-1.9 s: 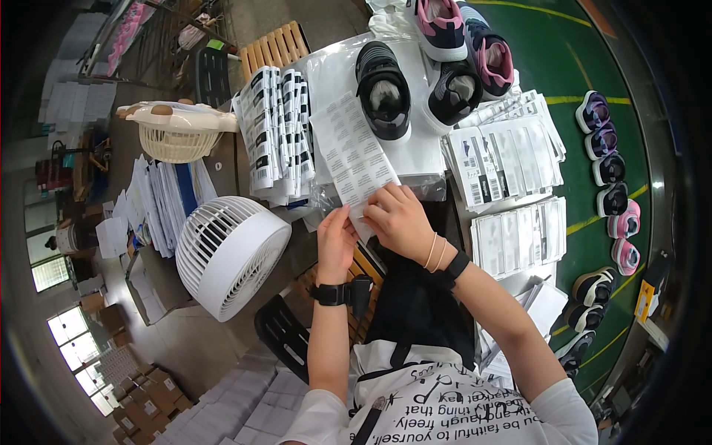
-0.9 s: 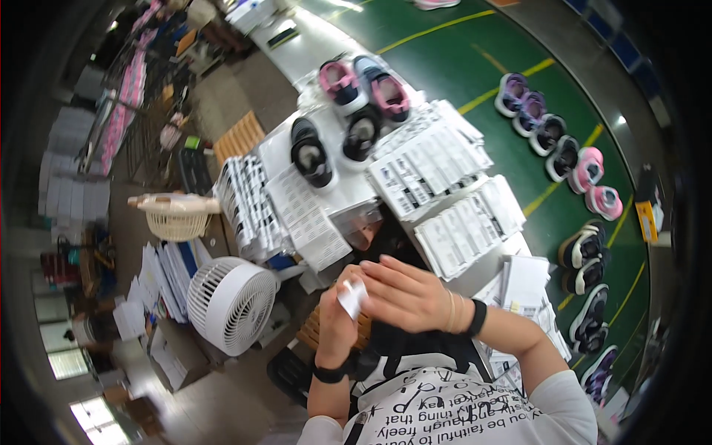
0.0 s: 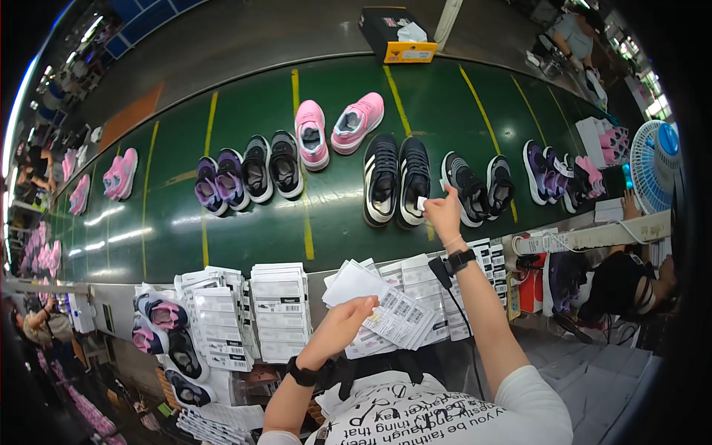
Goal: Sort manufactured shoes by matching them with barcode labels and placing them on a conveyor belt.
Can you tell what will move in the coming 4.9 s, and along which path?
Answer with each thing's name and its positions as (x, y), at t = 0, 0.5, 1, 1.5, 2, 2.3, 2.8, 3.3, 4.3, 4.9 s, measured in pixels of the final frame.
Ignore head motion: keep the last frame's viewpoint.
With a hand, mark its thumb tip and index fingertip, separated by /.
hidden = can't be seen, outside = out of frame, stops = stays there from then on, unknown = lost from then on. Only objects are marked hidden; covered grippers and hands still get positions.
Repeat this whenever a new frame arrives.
small white sticker: (422, 204) (424, 174) (370, 260) (353, 277) (408, 203) (397, 204) (463, 205) (433, 205) (531, 267) (404, 333)
navy sneaker with white stripes: (380, 179) (380, 179) (380, 179) (380, 179) (380, 179) (380, 179) (380, 179) (380, 179) (399, 173) (333, 191)
pair of black and grey sneakers: (271, 167) (271, 167) (271, 167) (271, 167) (271, 167) (280, 166) (227, 170) (234, 173) (250, 180) (250, 180)
pair of pink sneakers: (335, 129) (335, 129) (335, 129) (335, 129) (335, 129) (335, 129) (335, 129) (352, 121) (301, 174) (301, 174)
left hand: (366, 301)/(377, 301) (356, 272)/(357, 268) (357, 255)/(373, 277) (350, 287)/(345, 272) (339, 241)/(334, 219) (309, 192)/(292, 184) (233, 191)/(224, 168) (348, 135)/(342, 117) (394, 218)/(391, 212) (309, 236)/(308, 232)
right hand: (426, 202)/(443, 187) (407, 208)/(428, 178) (380, 270)/(376, 261) (365, 272)/(358, 268) (408, 202)/(408, 199) (398, 199)/(404, 199) (442, 220)/(469, 209) (413, 218)/(442, 202) (525, 270)/(535, 262) (389, 333)/(391, 330)

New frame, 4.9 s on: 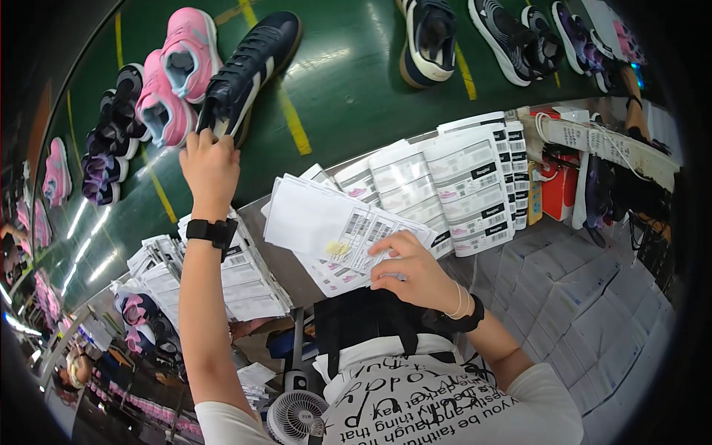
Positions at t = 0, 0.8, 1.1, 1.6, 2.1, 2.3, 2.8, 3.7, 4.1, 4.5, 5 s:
small white sticker: (399, 277) (306, 310) (264, 368) hidden hidden hidden hidden hidden hidden hidden hidden
navy sneaker with white stripes: (247, 76) (260, 85) stops
navy sneaker with white stripes: (428, 40) (428, 40) (428, 40) (428, 40) (428, 40) (428, 40) (428, 40) (479, 27) (436, 33) (428, 93) (496, 78)
left hand: (232, 153)/(228, 148) (310, 315)/(312, 310) (258, 371)/(265, 368) (269, 369)/(275, 371) (266, 368)/(272, 369) (265, 371)/(271, 374) (228, 375)/(236, 380) (254, 284)/(250, 299) (475, 115)/(457, 61) (462, 149)/(420, 116) (334, 119)/(318, 81)
right hand: (376, 279)/(378, 275) (307, 317)/(303, 305) (306, 302)/(286, 279) (343, 264)/(328, 235) (454, 117)/(452, 102) (461, 127)/(454, 109) (456, 135)/(441, 111) (497, 36)/(498, 14) (466, 33)/(451, 14) (401, 44)/(403, 48) (504, 19)/(498, 6)

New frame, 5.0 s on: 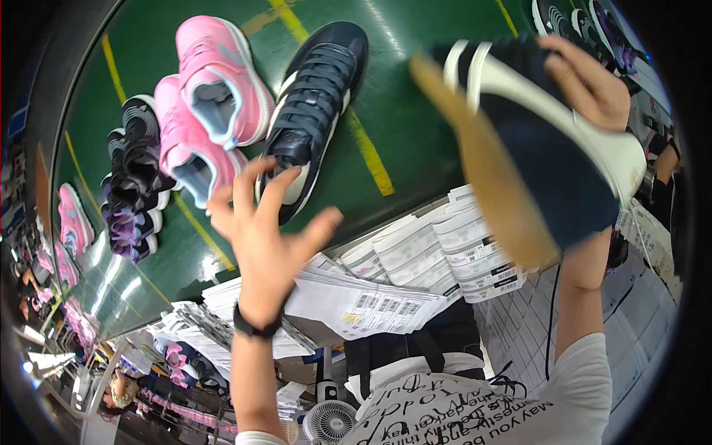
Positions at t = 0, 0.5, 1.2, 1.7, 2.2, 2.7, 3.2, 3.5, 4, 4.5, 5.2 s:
navy sneaker with white stripes: (311, 117) (314, 108) (391, 283) (456, 176) (358, 167) stops
navy sneaker with white stripes: (528, 145) (419, 187) stops
stack of white barcode label sheets: (367, 303) (367, 303) (367, 303) (367, 303) (337, 292) (341, 309) (355, 317) stops
left hand: (334, 219)/(307, 179) (310, 211)/(299, 211) (433, 359)/(418, 364) (394, 366)/(384, 362) (340, 326)/(313, 313) (341, 349)/(346, 333) (338, 357)/(342, 333) (324, 350)/(344, 328) (313, 357)/(341, 330) (339, 361)/(345, 329) (344, 359)/(318, 327)
right hand: (549, 64)/(541, 41) (300, 167)/(300, 130) (347, 225)/(370, 227) (517, 145)/(501, 104) (387, 303)/(385, 285) (359, 316)/(355, 308) (372, 339)/(365, 317) (371, 288)/(360, 270) (376, 358)/(373, 359) (379, 367)/(378, 363) (376, 371)/(370, 367)

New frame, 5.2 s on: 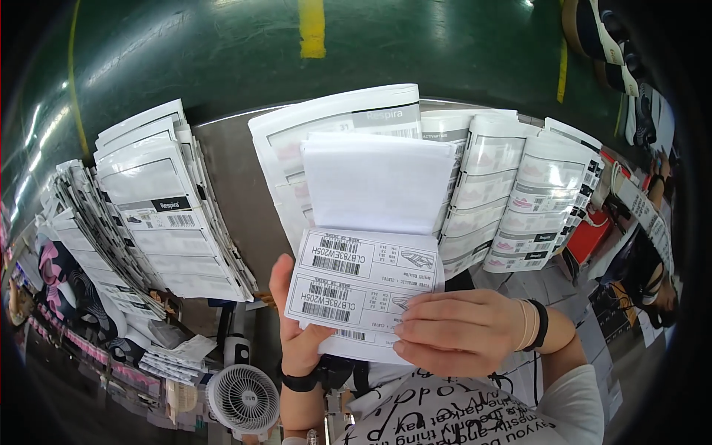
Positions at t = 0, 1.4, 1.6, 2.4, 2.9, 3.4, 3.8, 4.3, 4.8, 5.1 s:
stack of white barcode label sheets: (370, 245) (372, 253) (369, 253) (372, 252) (371, 251) (373, 252) (396, 258) (381, 294) (392, 263) (395, 260)
left hand: (334, 324)/(284, 257) (323, 336)/(294, 282) (315, 337)/(291, 287) (322, 334)/(294, 289) (314, 344)/(295, 289) (291, 344)/(292, 287) (362, 300)/(332, 298) (329, 315)/(298, 271) (342, 317)/(333, 329) (343, 312)/(341, 318)
right hand: (420, 352)/(414, 344) (425, 335)/(421, 328) (421, 339)/(418, 333) (415, 327)/(419, 308) (420, 326)/(421, 318) (414, 324)/(420, 316) (393, 335)/(386, 304) (438, 331)/(433, 320) (428, 319)/(441, 278) (429, 300)/(432, 257)

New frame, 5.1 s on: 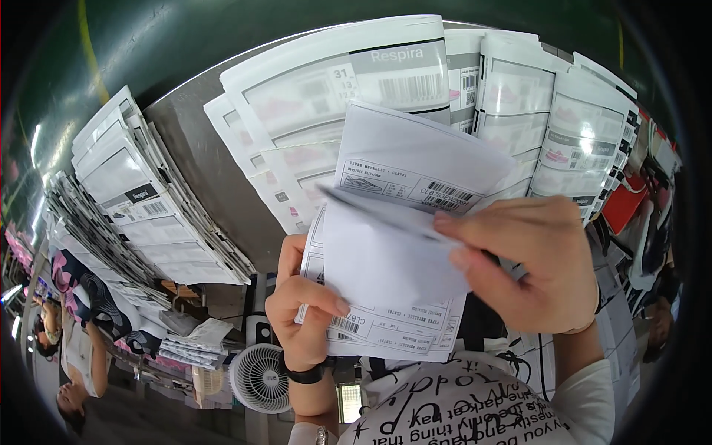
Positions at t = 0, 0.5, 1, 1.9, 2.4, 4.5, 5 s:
stack of white barcode label sheets: (398, 234) (403, 236) (408, 233) (370, 173) stops
left hand: (338, 299)/(336, 306) (349, 297)/(328, 238) (355, 304)/(395, 257) unknown
right hand: (444, 287)/(448, 229) (440, 271)/(468, 251) (438, 239)/(468, 230) unknown

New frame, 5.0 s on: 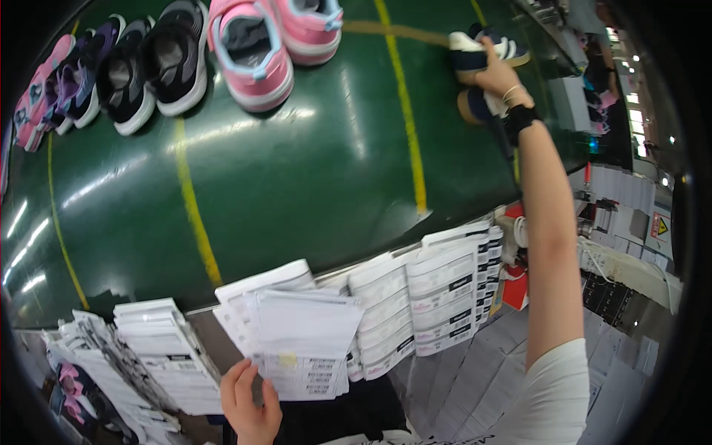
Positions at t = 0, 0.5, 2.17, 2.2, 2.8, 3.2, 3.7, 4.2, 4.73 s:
navy sneaker with white stripes: (487, 52) (394, 127) (434, 169) stops
stack of white barcode label sheets: (303, 343) (303, 346) (305, 360) (306, 360) (309, 358) (309, 359) (313, 353) (317, 355) (317, 357)
left hand: (266, 383)/(254, 368) (290, 350)/(286, 340) (298, 427)/(298, 429) (300, 429)/(302, 431) (291, 420)/(301, 413) (301, 420)/(307, 416) (310, 419)/(318, 408) (271, 359)/(260, 342) (285, 358)/(278, 344)
right hand: (470, 75)/(482, 37) (433, 175)/(429, 132) (349, 325)/(357, 311) (351, 327)/(357, 313) (347, 327)/(361, 311) (329, 334)/(337, 334) (273, 327)/(290, 312) (285, 347)/(277, 314) (283, 357)/(282, 331)

